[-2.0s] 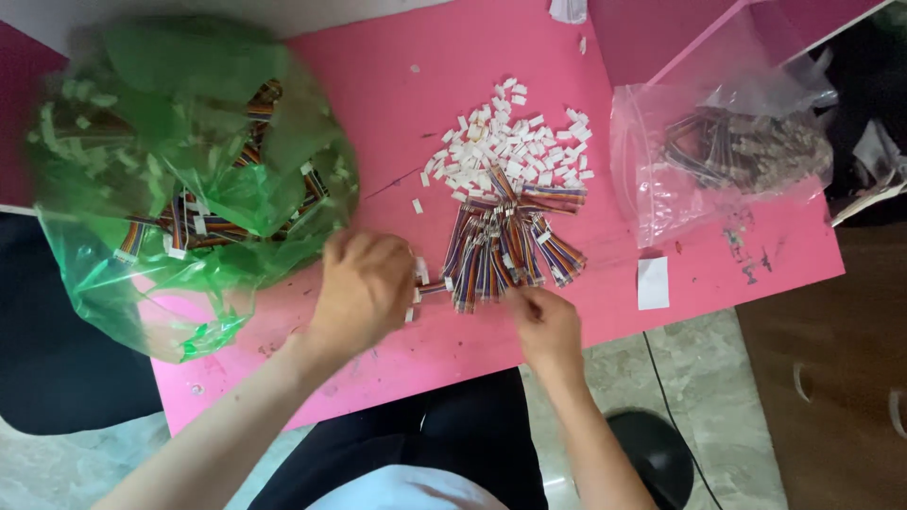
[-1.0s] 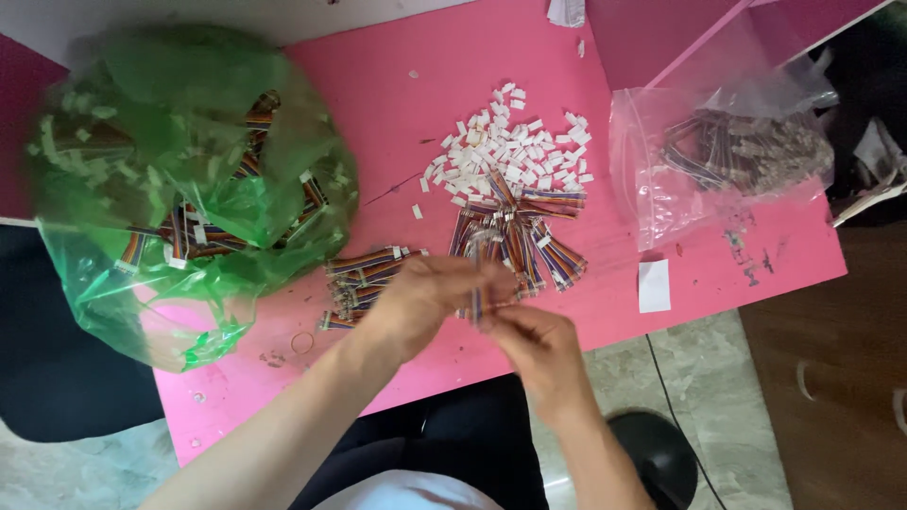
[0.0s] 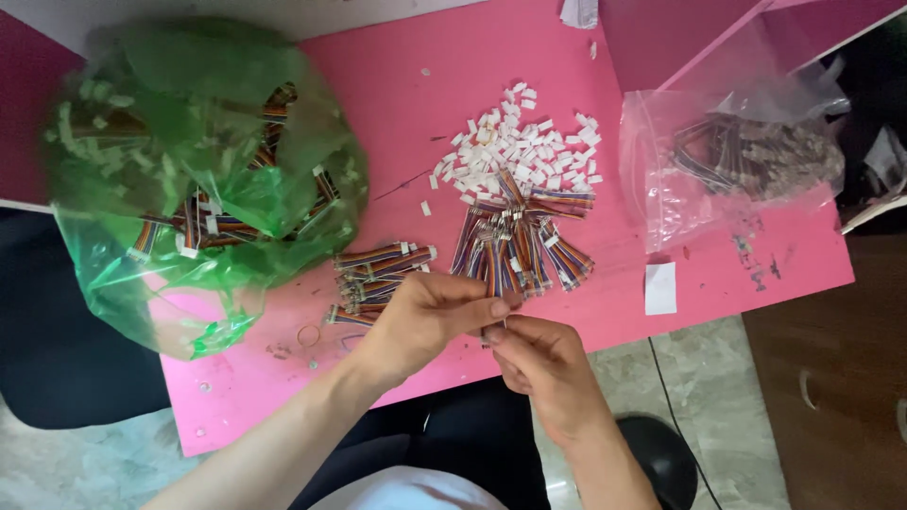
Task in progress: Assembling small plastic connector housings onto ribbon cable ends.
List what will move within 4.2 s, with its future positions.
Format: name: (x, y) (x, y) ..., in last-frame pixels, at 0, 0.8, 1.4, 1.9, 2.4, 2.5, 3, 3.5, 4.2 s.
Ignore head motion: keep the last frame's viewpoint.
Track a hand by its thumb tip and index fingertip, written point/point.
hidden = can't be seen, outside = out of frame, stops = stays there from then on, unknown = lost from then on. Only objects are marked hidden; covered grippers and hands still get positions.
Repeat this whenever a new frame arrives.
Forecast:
multicolored ribbon cable: (495, 295) (471, 299) (479, 343) (471, 343) (458, 357) (459, 357) (452, 353) (454, 351) (466, 334)
white connector housing: hidden (526, 305) (508, 345) (507, 340) (506, 348) (505, 348) (503, 344) (508, 345) (502, 330)
left hand: (496, 309)/(503, 322) (482, 301)/(499, 306) (492, 360)/(499, 371) (494, 352)/(505, 356) (484, 355)/(483, 371) (483, 356)/(480, 374) (481, 353)/(479, 372) (487, 352)/(485, 368) (481, 337)/(476, 347)
right hand: (496, 338)/(487, 350) (538, 313)/(513, 281) (516, 321)/(495, 327) (518, 349)/(500, 331) (526, 347)/(507, 336) (525, 347)/(506, 336) (525, 345)/(506, 333) (528, 345)/(509, 333) (507, 339)/(498, 329)

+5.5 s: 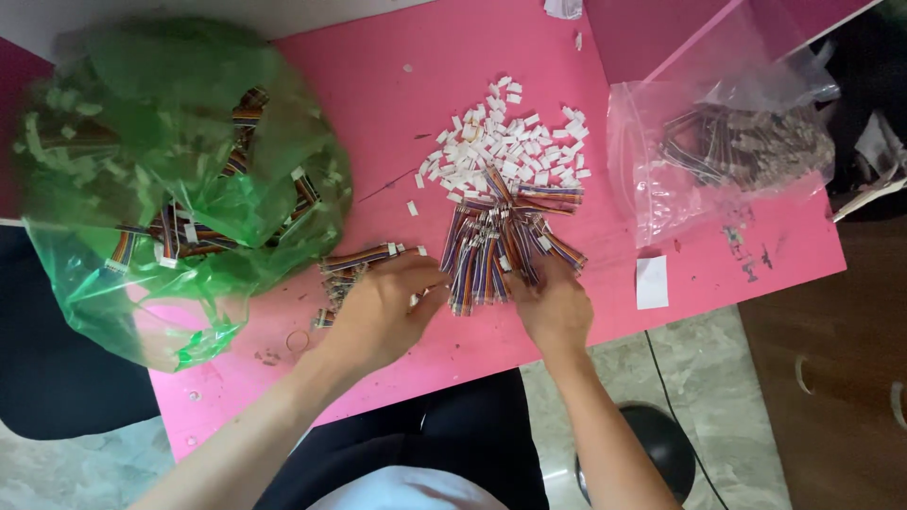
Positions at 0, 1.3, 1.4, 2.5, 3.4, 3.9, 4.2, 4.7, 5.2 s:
multicolored ribbon cable: (526, 264) (492, 340) (486, 341) (453, 336) (457, 343) (462, 341) (451, 358) (454, 355) (459, 329)
white connector housing: hidden hidden hidden (504, 311) (498, 306) (508, 330) (509, 338) (505, 337) (494, 323)
left hand: (442, 295)/(444, 284) (519, 314)/(537, 327) (513, 312)/(528, 325) (477, 310)/(494, 316) (483, 320)/(500, 325) (491, 344)/(503, 350) (484, 355)/(490, 366) (484, 349)/(485, 363) (477, 334)/(471, 351)
right hand: (510, 278)/(533, 266) (537, 290)/(515, 287) (534, 286)/(516, 286) (528, 312)/(512, 303) (525, 322)/(507, 321) (521, 339)/(501, 330) (534, 336)/(510, 329) (531, 335)/(511, 326) (502, 331)/(495, 318)

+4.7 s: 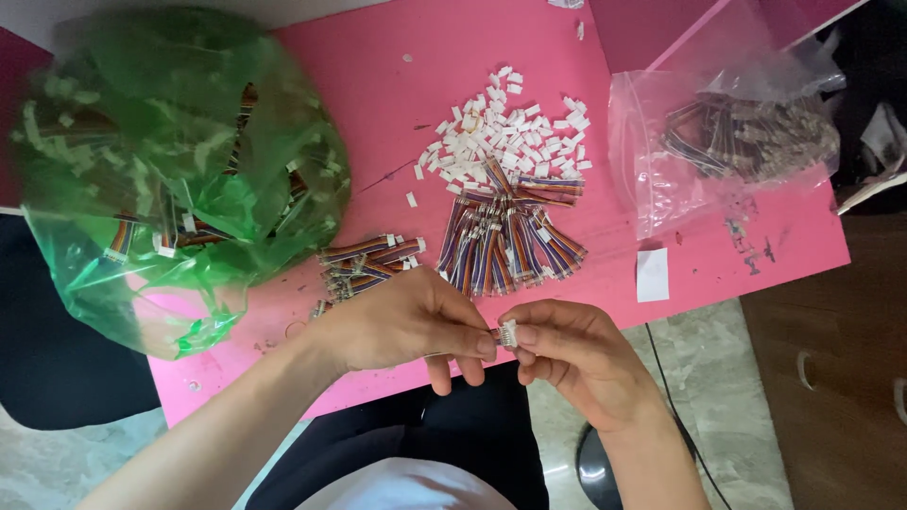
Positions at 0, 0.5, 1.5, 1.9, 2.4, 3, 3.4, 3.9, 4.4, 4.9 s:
bunch of ribbon cables with connectors: (363, 268) (363, 268) (363, 268) (363, 268) (363, 268) (363, 268) (363, 268) (363, 268) (380, 275) (373, 299)
multicolored ribbon cable: (456, 351) (461, 325) (450, 341) (468, 327) (463, 322) (476, 305) (474, 310) (471, 305) hidden hidden
white connector housing: (507, 333) (497, 319) (495, 324) (494, 317) (485, 318) (494, 307) (490, 312) (488, 305) hidden hidden
left hand: (487, 346)/(488, 360) (480, 331)/(474, 347) (470, 326)/(469, 348) (468, 328)/(462, 338) (463, 327)/(453, 328) (473, 309)/(478, 297) (471, 311)/(475, 305) (471, 315)/(472, 314) (382, 328)/(384, 240) (373, 340)/(372, 304)
right hand: (534, 332)/(514, 322) (504, 327)/(497, 314) (510, 326)/(497, 314) (502, 324)/(495, 310) (488, 327)/(480, 312) (505, 316)/(496, 301) (499, 317)/(492, 302) (494, 315)/(487, 302) (508, 307)/(496, 298) (504, 291)/(494, 285)

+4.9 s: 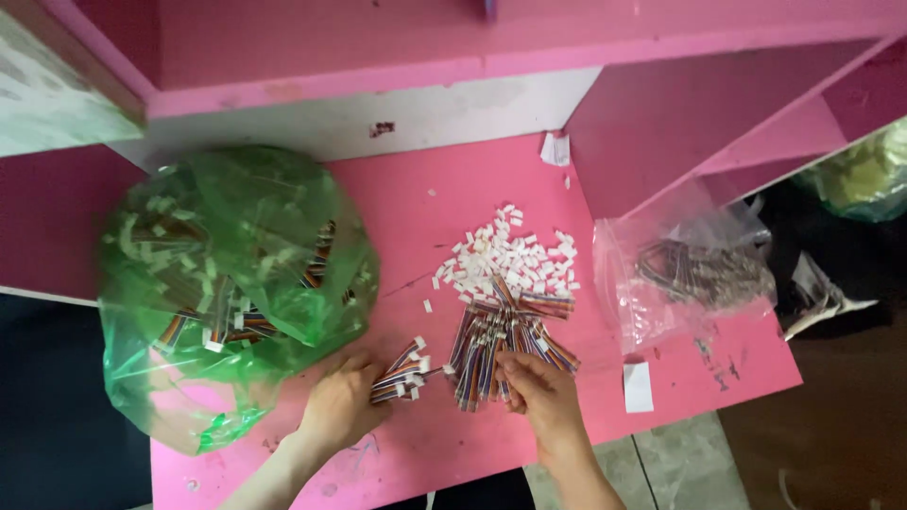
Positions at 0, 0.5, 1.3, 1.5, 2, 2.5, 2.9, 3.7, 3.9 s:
green plastic bag: (234, 288) (306, 297) (185, 195) stops
bunch of ribbon cables with connectors: (388, 378) (309, 360) hidden hidden hidden hidden hidden hidden hidden
handful of white connector housings: hidden hidden (537, 265) (537, 265) (540, 239) (569, 187) (565, 231) hidden hidden
left hand: (383, 408)/(384, 371) (305, 405)/(300, 381) (203, 407)/(186, 390) unknown
right hand: (510, 368)/(501, 360) (413, 310)/(412, 274) (515, 246)/(533, 212) (484, 267)/(495, 212) (502, 225)/(504, 219) (568, 166)/(558, 185) (545, 202)/(534, 206) (495, 358)/(492, 368) (492, 366)/(489, 371)

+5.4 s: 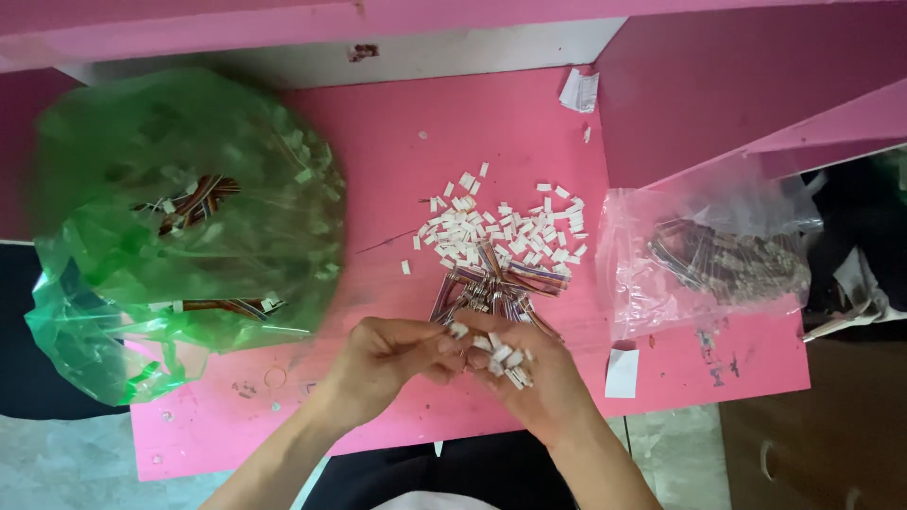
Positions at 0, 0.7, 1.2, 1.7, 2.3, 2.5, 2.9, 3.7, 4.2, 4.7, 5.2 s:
multicolored ribbon cable: (437, 337) (440, 374) (424, 381) (438, 363) (441, 358) (439, 349) (432, 348) (436, 335) (433, 333) (427, 336) (394, 314)
handful of white connector housings: (507, 363) (522, 388) (526, 383) (532, 365) (526, 347) (516, 346) (515, 340) (514, 336) (504, 338) (492, 339) (540, 342)
white connector housing: (458, 329) (473, 370) (472, 365) (470, 358) (466, 356) (463, 343) (458, 342) (461, 330) (455, 329) (449, 336) (415, 305)
left hand: (439, 340)/(456, 345) (455, 380)/(470, 383) (452, 378)/(452, 391) (458, 371)/(457, 385) (454, 368)/(449, 381) (455, 355)/(451, 375) (444, 346)/(445, 362) (438, 342)/(435, 348) (433, 339)/(426, 345) (434, 341)/(423, 343) (417, 326)/(408, 318)
right hand: (497, 330)/(463, 315) (490, 372)/(473, 359) (492, 367)/(479, 358) (487, 360)/(475, 349) (479, 357)/(472, 347) (468, 350)/(465, 338) (471, 344)/(466, 332) (467, 336)/(461, 326) (460, 336)/(454, 327) (462, 344)/(456, 334) (527, 307)/(513, 317)

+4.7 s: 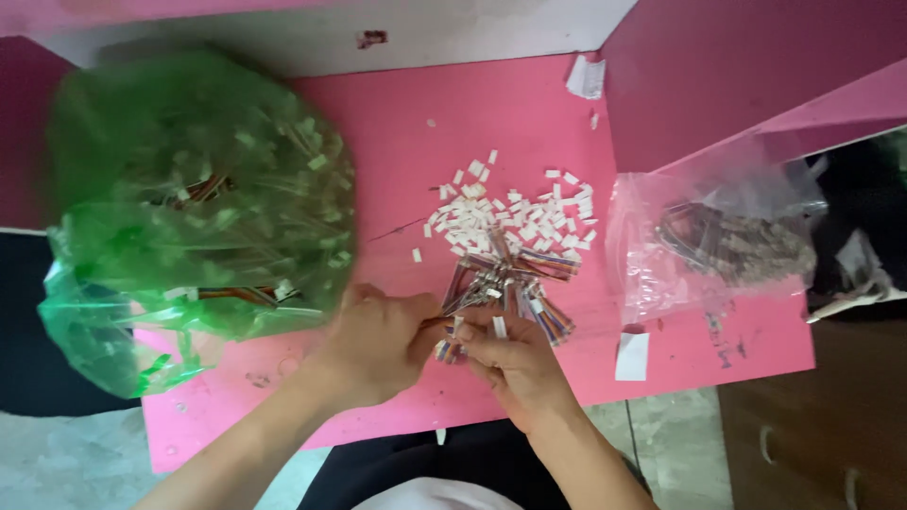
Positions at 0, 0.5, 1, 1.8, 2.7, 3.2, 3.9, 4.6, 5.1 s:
multicolored ribbon cable: (435, 324) (400, 303) (382, 307) stops
multicolored ribbon cable: hidden hidden (448, 338) (459, 360) (446, 338) (458, 363) (436, 373) (448, 365) (448, 363)
handful of white connector housings: (497, 329) (545, 332) (531, 335) (504, 341) (524, 370) (529, 388) (542, 389) stops
white connector housing: (458, 324) (421, 294) stops
white connector housing: hidden hidden hidden hidden (468, 327) (482, 355) stops
left hand: (440, 330)/(429, 332) (422, 315)/(413, 307) (447, 346)/(444, 333) (472, 332)/(488, 340) (452, 338)/(471, 343) (459, 362)/(473, 372) (459, 367)/(460, 382) (460, 364)/(455, 382) (461, 367)/(463, 380)
right hand: (468, 333)/(462, 323) (533, 297)/(518, 306) (464, 334)/(459, 353) (505, 319)/(482, 331) (502, 335)/(480, 321) (487, 346)/(487, 354) (505, 361)/(485, 345) (501, 361)/(483, 343) (494, 363)/(478, 348)

